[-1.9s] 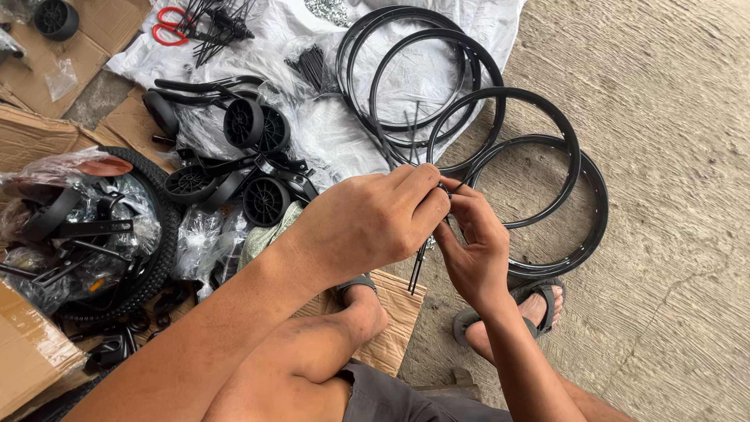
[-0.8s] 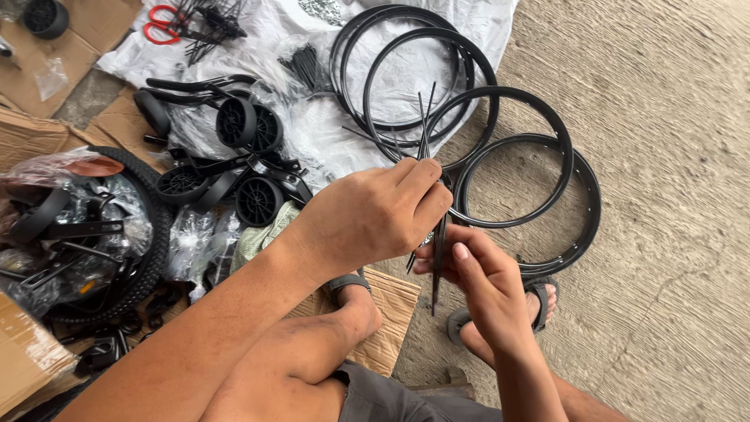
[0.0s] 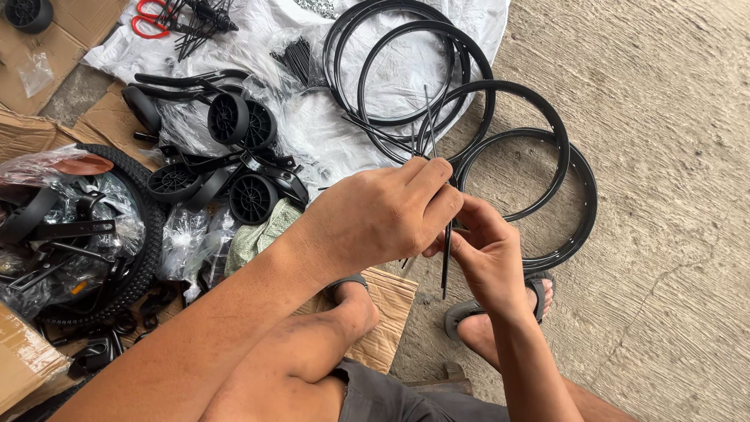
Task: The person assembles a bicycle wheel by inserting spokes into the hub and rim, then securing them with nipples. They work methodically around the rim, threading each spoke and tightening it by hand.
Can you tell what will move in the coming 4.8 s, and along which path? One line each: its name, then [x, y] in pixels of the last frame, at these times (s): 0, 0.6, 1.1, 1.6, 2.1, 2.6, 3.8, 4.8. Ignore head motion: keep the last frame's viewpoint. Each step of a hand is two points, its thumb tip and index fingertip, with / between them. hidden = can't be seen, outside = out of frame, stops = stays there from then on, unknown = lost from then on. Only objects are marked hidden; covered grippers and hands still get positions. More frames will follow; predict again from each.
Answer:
black wheel hub with spokes: [441, 199] [442, 210] [442, 224] [449, 232] [459, 235] [461, 236] [470, 238] [464, 219]
left hand: [442, 214]/[433, 192] [441, 217]/[437, 213] [443, 230]/[438, 222] [454, 235]/[448, 228] [482, 241]/[471, 231] [470, 232]/[465, 226] [492, 231]/[482, 220] [465, 205]/[471, 199]
right hand: [441, 230]/[440, 199] [456, 214]/[443, 213] [446, 228]/[441, 234] [452, 245]/[440, 246] [463, 248]/[440, 249] [460, 273]/[465, 291] [492, 257]/[480, 263] [475, 263]/[503, 218]

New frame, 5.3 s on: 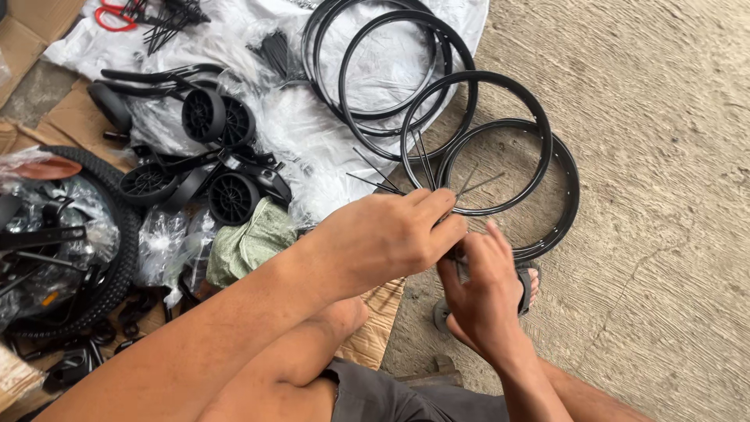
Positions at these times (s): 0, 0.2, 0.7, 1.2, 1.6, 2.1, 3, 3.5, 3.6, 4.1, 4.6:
black wheel hub with spokes: [445, 229] [421, 244] [397, 246] [405, 247] [421, 246] [438, 246] [458, 263] [455, 262] [451, 265] [481, 292] [509, 363]
black bicycle rim: [477, 143] [477, 143] [477, 143] [477, 143] [477, 143] [477, 143] [477, 143] [477, 143] [477, 143] [483, 173] [438, 204]
left hand: [429, 235]/[441, 220] [405, 260]/[415, 247] [382, 285]/[399, 272] [392, 284]/[405, 276] [418, 295]/[423, 286] [442, 312]/[452, 288] [463, 272]/[474, 259] [436, 184]/[429, 165] [419, 164]/[386, 149] [407, 162]/[406, 171] [358, 149]/[379, 167]
right hand: [443, 255]/[453, 250] [414, 298]/[419, 274] [440, 276]/[435, 256] [471, 329]/[445, 293] [429, 333]/[396, 299] [480, 344]/[452, 293] [452, 271]/[453, 235] [447, 276]/[462, 250] [442, 278]/[457, 252] [465, 311]/[488, 273] [495, 375]/[522, 335]

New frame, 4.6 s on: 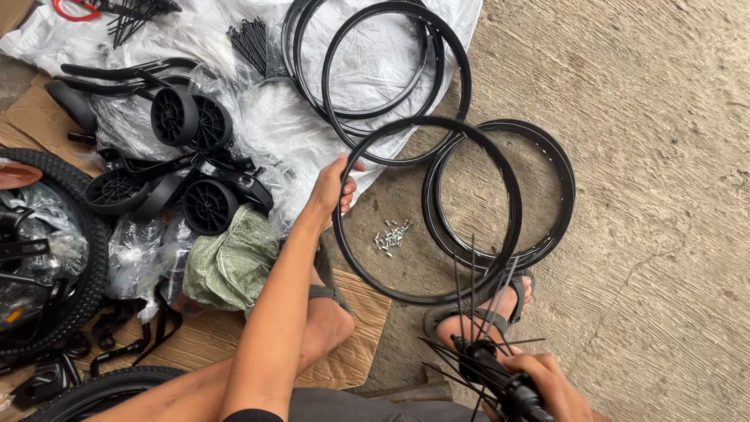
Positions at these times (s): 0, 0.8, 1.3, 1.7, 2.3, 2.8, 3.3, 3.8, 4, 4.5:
black wheel hub with spokes: [498, 377] [419, 365] [414, 373] [407, 362] [400, 368] [395, 364] [407, 369] [414, 363] stops
black bicycle rim: [428, 210] [441, 345] [444, 350] [438, 348] [427, 347] stops
left hand: [345, 150]/[367, 168] [452, 234]/[466, 246] [387, 301]/[368, 281] [356, 336]/[353, 285] [385, 280]/[365, 253] [398, 262]/[407, 232] [410, 257]/[421, 236] [405, 316]/[409, 304] [397, 351]/[407, 333] [412, 349]/[410, 336]
right hand: [484, 389]/[513, 349] [418, 393]/[426, 348] [401, 392]/[423, 359] [402, 384]/[414, 346] [396, 391]/[408, 354] [395, 391]/[403, 349] [403, 393]/[411, 354] [406, 379]/[419, 344] [409, 377]/[421, 339] [404, 377]/[416, 337]

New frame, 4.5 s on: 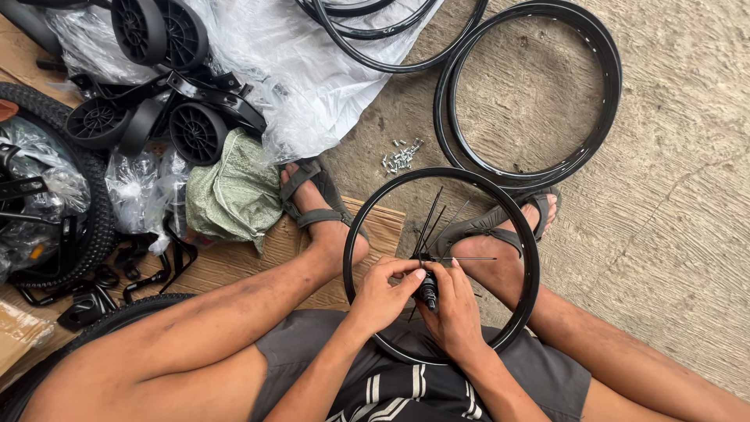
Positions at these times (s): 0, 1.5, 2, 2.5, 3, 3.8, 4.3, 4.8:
black wheel hub with spokes: [427, 282] [427, 280] [421, 287] [422, 288] [423, 291] [429, 303] [423, 289] [423, 276]
black bicycle rim: [441, 267] [441, 267] [441, 267] [441, 267] [441, 267] [442, 271] [425, 264] [385, 266]
left hand: [424, 273]/[422, 260] [427, 296]/[423, 280] [425, 279]/[424, 265] [423, 267]/[420, 263] [430, 282]/[426, 271] [438, 285]/[436, 283] [429, 259]/[427, 265] [422, 246]/[429, 235]
right hand: [417, 299]/[428, 261] [432, 261]/[432, 250] [422, 270]/[426, 255] [422, 263]/[427, 252] [423, 262]/[425, 249] [422, 183]/[422, 151] [427, 168]/[445, 157] [445, 187]/[454, 167]

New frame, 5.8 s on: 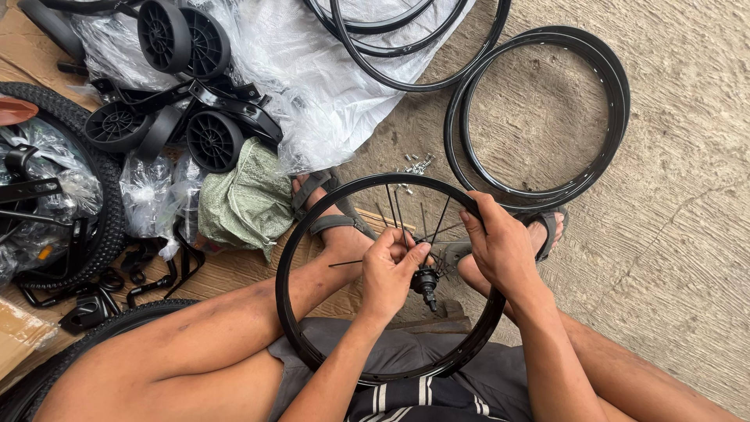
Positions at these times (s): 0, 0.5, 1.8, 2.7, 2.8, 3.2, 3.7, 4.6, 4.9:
black wheel hub with spokes: [424, 280] [418, 271] [429, 257] [440, 241] [445, 240] [444, 246] [408, 264] [394, 253] [391, 254]
black bicycle rim: [391, 279] [392, 279] [371, 273] [379, 272] [379, 271] [383, 271] [344, 311] [340, 306] [336, 307]
left hand: [426, 244]/[416, 249] [404, 228]/[409, 233] [402, 197]/[415, 209] [404, 198]/[408, 181] [416, 218]/[424, 208] [421, 214]/[431, 224] [408, 229]/[416, 228] [401, 213]/[407, 211] [399, 219]/[405, 213]
right hand: [463, 213]/[468, 195] [466, 215]/[470, 196] [434, 287]/[445, 207] [447, 267]/[444, 233] [450, 264]/[446, 228] [450, 268]/[460, 211] [446, 270]/[441, 228] [410, 147]/[417, 133] [413, 156]/[414, 152]

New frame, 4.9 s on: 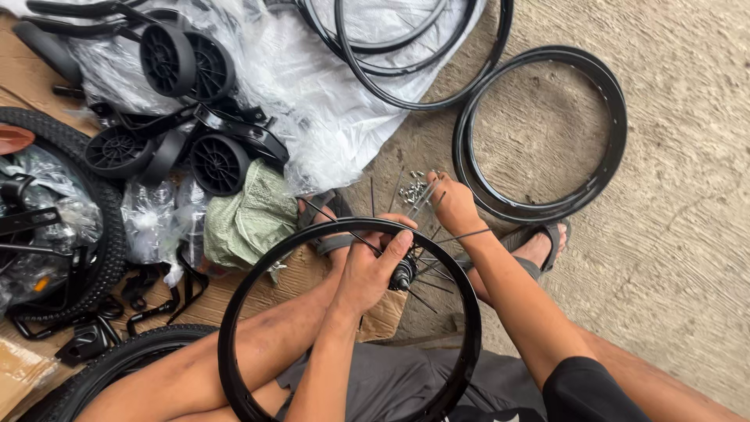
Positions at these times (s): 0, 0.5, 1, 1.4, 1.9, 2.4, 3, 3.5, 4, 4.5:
small silver spoke nipple: hidden [500, 221] [505, 222] [506, 223] [507, 223] [514, 226] stops
left hand: [409, 237]/[413, 230] [405, 233]/[410, 226] [410, 234]/[414, 228] [411, 234]/[415, 227] [413, 234]/[417, 228] [421, 235]/[423, 229] stops
right hand: [418, 172]/[418, 168] [501, 217]/[498, 205] [506, 228]/[507, 216] [508, 229]/[508, 215] [508, 227]/[505, 218] [516, 216]/[505, 224] [514, 221]/[507, 226] [512, 225]/[506, 231] [513, 227]/[510, 230] [513, 232]/[506, 224]

